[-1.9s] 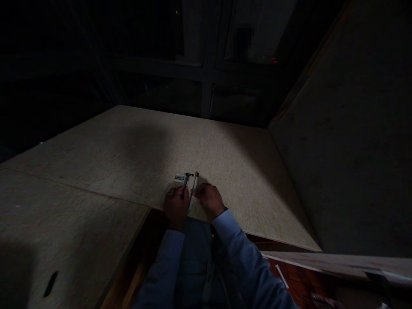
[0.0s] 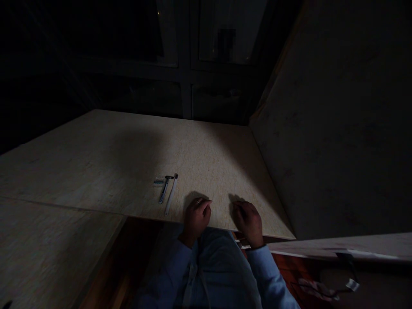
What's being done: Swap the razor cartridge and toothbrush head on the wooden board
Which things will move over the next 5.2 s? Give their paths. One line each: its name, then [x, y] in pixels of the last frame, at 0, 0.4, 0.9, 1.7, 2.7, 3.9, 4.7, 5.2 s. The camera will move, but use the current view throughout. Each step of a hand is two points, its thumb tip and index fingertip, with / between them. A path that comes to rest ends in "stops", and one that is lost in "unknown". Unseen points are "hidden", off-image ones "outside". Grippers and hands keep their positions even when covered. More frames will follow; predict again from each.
silver and black razor handle: [164, 191] [164, 191] [164, 191] [163, 190] [187, 192] [194, 196] [199, 201] [203, 205]
dark razor cartridge: [169, 177] [169, 177] [169, 177] [169, 177] [186, 176] [194, 180] [206, 187] [212, 195]
left hand: [207, 205]/[213, 203] [207, 206]/[213, 203] [206, 206]/[213, 203] [164, 194]/[161, 189] [189, 198]/[185, 189] [191, 185]/[200, 196] [200, 189]/[197, 208] [206, 194]/[205, 211]
right hand: [237, 208]/[233, 205] [237, 208]/[234, 205] [237, 208]/[234, 205] [237, 208]/[235, 205] [237, 208]/[235, 205] [238, 209]/[235, 205] [232, 202]/[229, 198] [213, 199]/[210, 189]

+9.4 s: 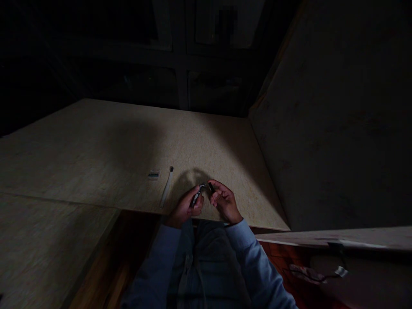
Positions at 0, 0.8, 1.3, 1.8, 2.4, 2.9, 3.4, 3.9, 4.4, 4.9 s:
silver and black razor handle: [196, 197] [195, 196] [195, 197] [194, 197] [195, 197] [195, 197] [196, 196] [203, 197] [204, 186] [200, 196]
left hand: [199, 187]/[197, 204] [199, 186]/[197, 203] [198, 187]/[196, 204] [198, 187]/[195, 204] [197, 187]/[196, 205] [198, 189]/[196, 206] [199, 187]/[197, 204] [208, 185]/[207, 190] [203, 185]/[204, 188] [172, 179]/[168, 175]

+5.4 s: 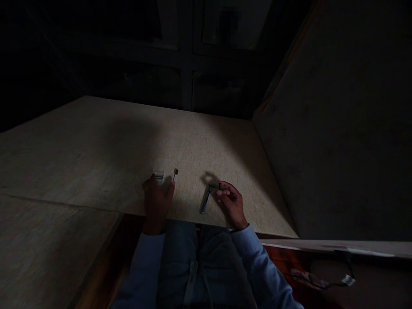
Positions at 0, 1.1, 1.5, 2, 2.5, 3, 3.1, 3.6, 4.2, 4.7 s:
white toothbrush with dark bristles: [173, 184] [188, 189] [201, 185] [201, 189] [202, 189] [203, 191] [204, 191] [203, 191] [203, 192] [203, 195]
left hand: [173, 183]/[157, 174] [190, 194]/[190, 188] [197, 191]/[192, 184] [204, 196]/[200, 187] [203, 192]/[202, 190] [203, 195]/[203, 192] [204, 194]/[204, 192] [204, 194]/[203, 192] [205, 196]/[203, 191] [206, 200]/[205, 191]
right hand: [218, 191]/[218, 183] [217, 191]/[218, 183] [217, 191]/[218, 183] [210, 196]/[212, 185] [212, 195]/[213, 184] stops

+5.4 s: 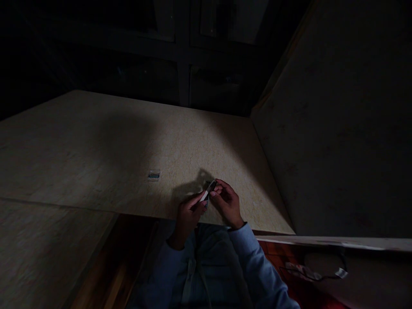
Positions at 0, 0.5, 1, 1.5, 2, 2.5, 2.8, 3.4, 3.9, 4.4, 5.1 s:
white toothbrush with dark bristles: [203, 197] [207, 195] [208, 195] [206, 194] [209, 198] [207, 196] [208, 195] [205, 197] [194, 188] [203, 188] [202, 190]
left hand: [205, 202]/[206, 192] [205, 207]/[210, 196] [205, 207]/[211, 197] [204, 203]/[211, 194] [207, 210]/[214, 201] [204, 207]/[211, 197] [206, 206]/[212, 197] [204, 211]/[207, 201] [202, 190]/[196, 186] [212, 190]/[208, 193] [214, 193]/[211, 193]
right hand: [212, 193]/[215, 181] [214, 191]/[217, 180] [217, 190]/[216, 179] [214, 192]/[213, 182] [218, 190]/[217, 180] [214, 193]/[214, 182] [214, 191]/[215, 181] [218, 189]/[220, 179] [211, 194]/[215, 182] [208, 196]/[210, 184] [207, 197]/[208, 186]

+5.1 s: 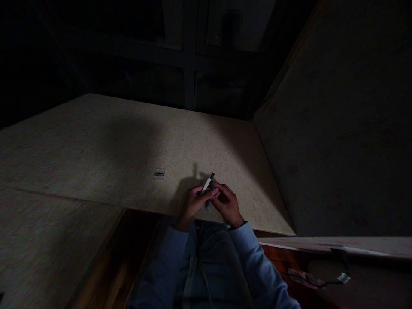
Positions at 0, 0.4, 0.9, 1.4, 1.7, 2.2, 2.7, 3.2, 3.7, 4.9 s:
dark razor cartridge: [214, 188] [214, 188] [215, 187] [220, 186] [220, 185] [224, 184] [217, 187] stops
white toothbrush with dark bristles: [205, 188] [205, 188] [204, 191] [210, 191] [211, 191] [213, 192] [208, 193] stops
left hand: [217, 192]/[214, 192] [215, 191]/[212, 194] [207, 186]/[211, 190] [212, 192]/[211, 186] [213, 195]/[213, 188] [211, 199]/[211, 191] stops
right hand: [210, 195]/[211, 184] [209, 197]/[211, 183] [211, 193]/[215, 182] [215, 190]/[220, 180] [216, 190]/[221, 179] [219, 189]/[223, 178] [214, 194]/[217, 181] stops

